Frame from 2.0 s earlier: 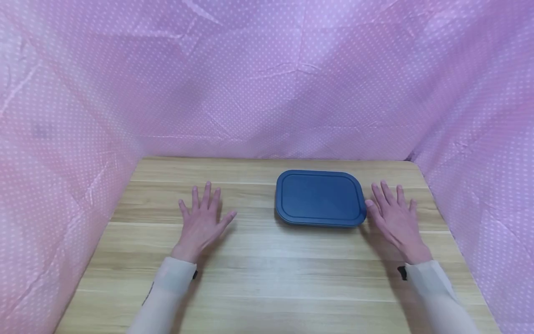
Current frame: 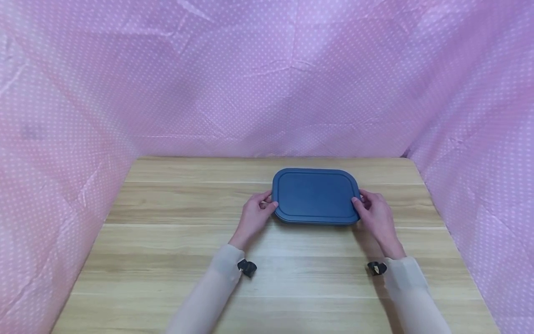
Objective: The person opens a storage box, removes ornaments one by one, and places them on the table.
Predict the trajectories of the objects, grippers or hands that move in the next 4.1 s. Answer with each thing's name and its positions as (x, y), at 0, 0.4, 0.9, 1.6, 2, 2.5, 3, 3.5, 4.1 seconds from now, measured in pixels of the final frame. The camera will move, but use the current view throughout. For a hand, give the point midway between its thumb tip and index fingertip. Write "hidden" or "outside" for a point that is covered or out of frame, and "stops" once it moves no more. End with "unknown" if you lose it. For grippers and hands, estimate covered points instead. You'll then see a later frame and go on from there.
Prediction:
blue box lid: (316, 195) (317, 196) (317, 196) (316, 193) (316, 191) (303, 193) (284, 196) (264, 197) (244, 198)
left hand: (273, 198) (273, 198) (274, 199) (273, 197) (268, 194) (253, 194) (231, 198) (209, 200) (187, 201)
right hand: (358, 195) (358, 195) (359, 195) (361, 193) (363, 191) (352, 194) (333, 199) (314, 200) (292, 202)

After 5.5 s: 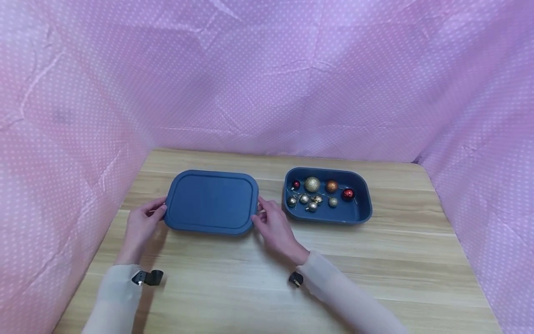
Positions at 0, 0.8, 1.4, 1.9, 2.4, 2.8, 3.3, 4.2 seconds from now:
left hand: (160, 202) (167, 207) (166, 210) (172, 210) (209, 203) (240, 203) (265, 201) (289, 192)
right hand: (253, 207) (249, 214) (250, 215) (249, 212) (262, 217) (283, 218) (314, 210) (337, 198)

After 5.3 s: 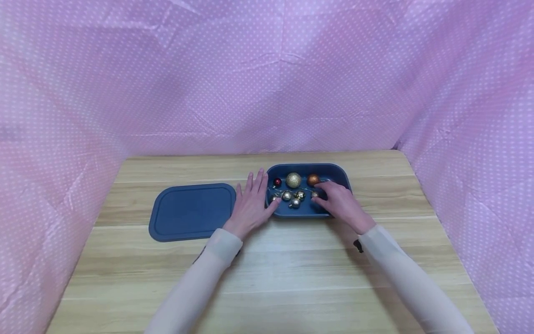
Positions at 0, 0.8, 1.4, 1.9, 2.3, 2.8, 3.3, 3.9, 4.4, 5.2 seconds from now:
small glittery gold ornament: (315, 196) (315, 194) (319, 192) (329, 193) (337, 196) (351, 202) (365, 208) (368, 210) (362, 214) (359, 214)
right hand: (313, 193) (313, 194) (319, 192) (330, 194) (340, 198) (354, 205) (367, 210) (369, 210) (365, 214) (363, 217)

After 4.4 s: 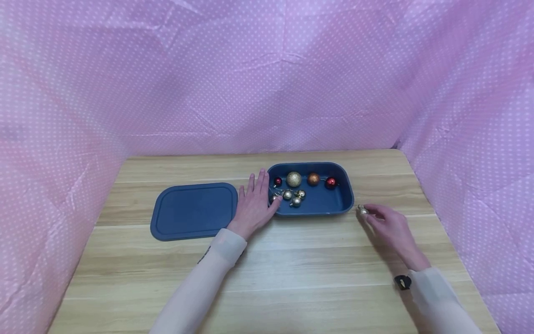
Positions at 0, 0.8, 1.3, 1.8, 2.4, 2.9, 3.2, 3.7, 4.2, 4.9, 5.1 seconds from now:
right hand: (366, 213) (363, 216) (365, 211) (361, 200) (334, 197) (313, 200) (306, 199) (301, 197) (299, 196) stops

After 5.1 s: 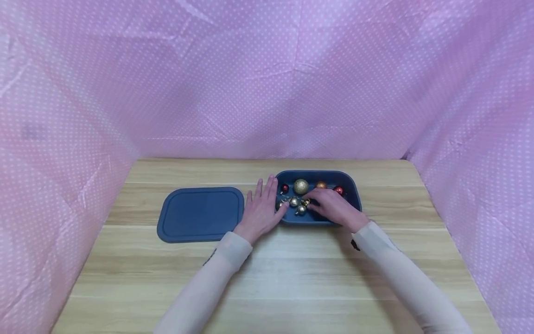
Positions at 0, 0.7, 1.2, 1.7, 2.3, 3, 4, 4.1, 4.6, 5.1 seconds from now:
small shiny gold ornament: (307, 202) (315, 202) (323, 201) (334, 198) (347, 198) (365, 205) (384, 215) (385, 216) (388, 220) (386, 222)
right hand: (304, 204) (313, 202) (321, 201) (334, 199) (349, 200) (367, 207) (386, 217) (386, 217) (391, 221) (389, 223)

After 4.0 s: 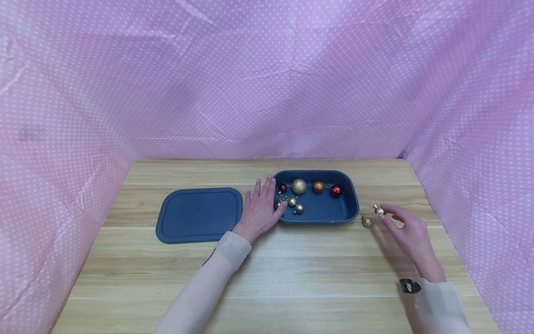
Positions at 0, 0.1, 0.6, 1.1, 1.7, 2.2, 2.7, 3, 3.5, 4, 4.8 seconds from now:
right hand: (382, 214) (383, 215) (388, 219) (386, 220) (382, 222) (382, 222) (383, 221) (385, 216) (370, 210) (342, 203) (312, 195)

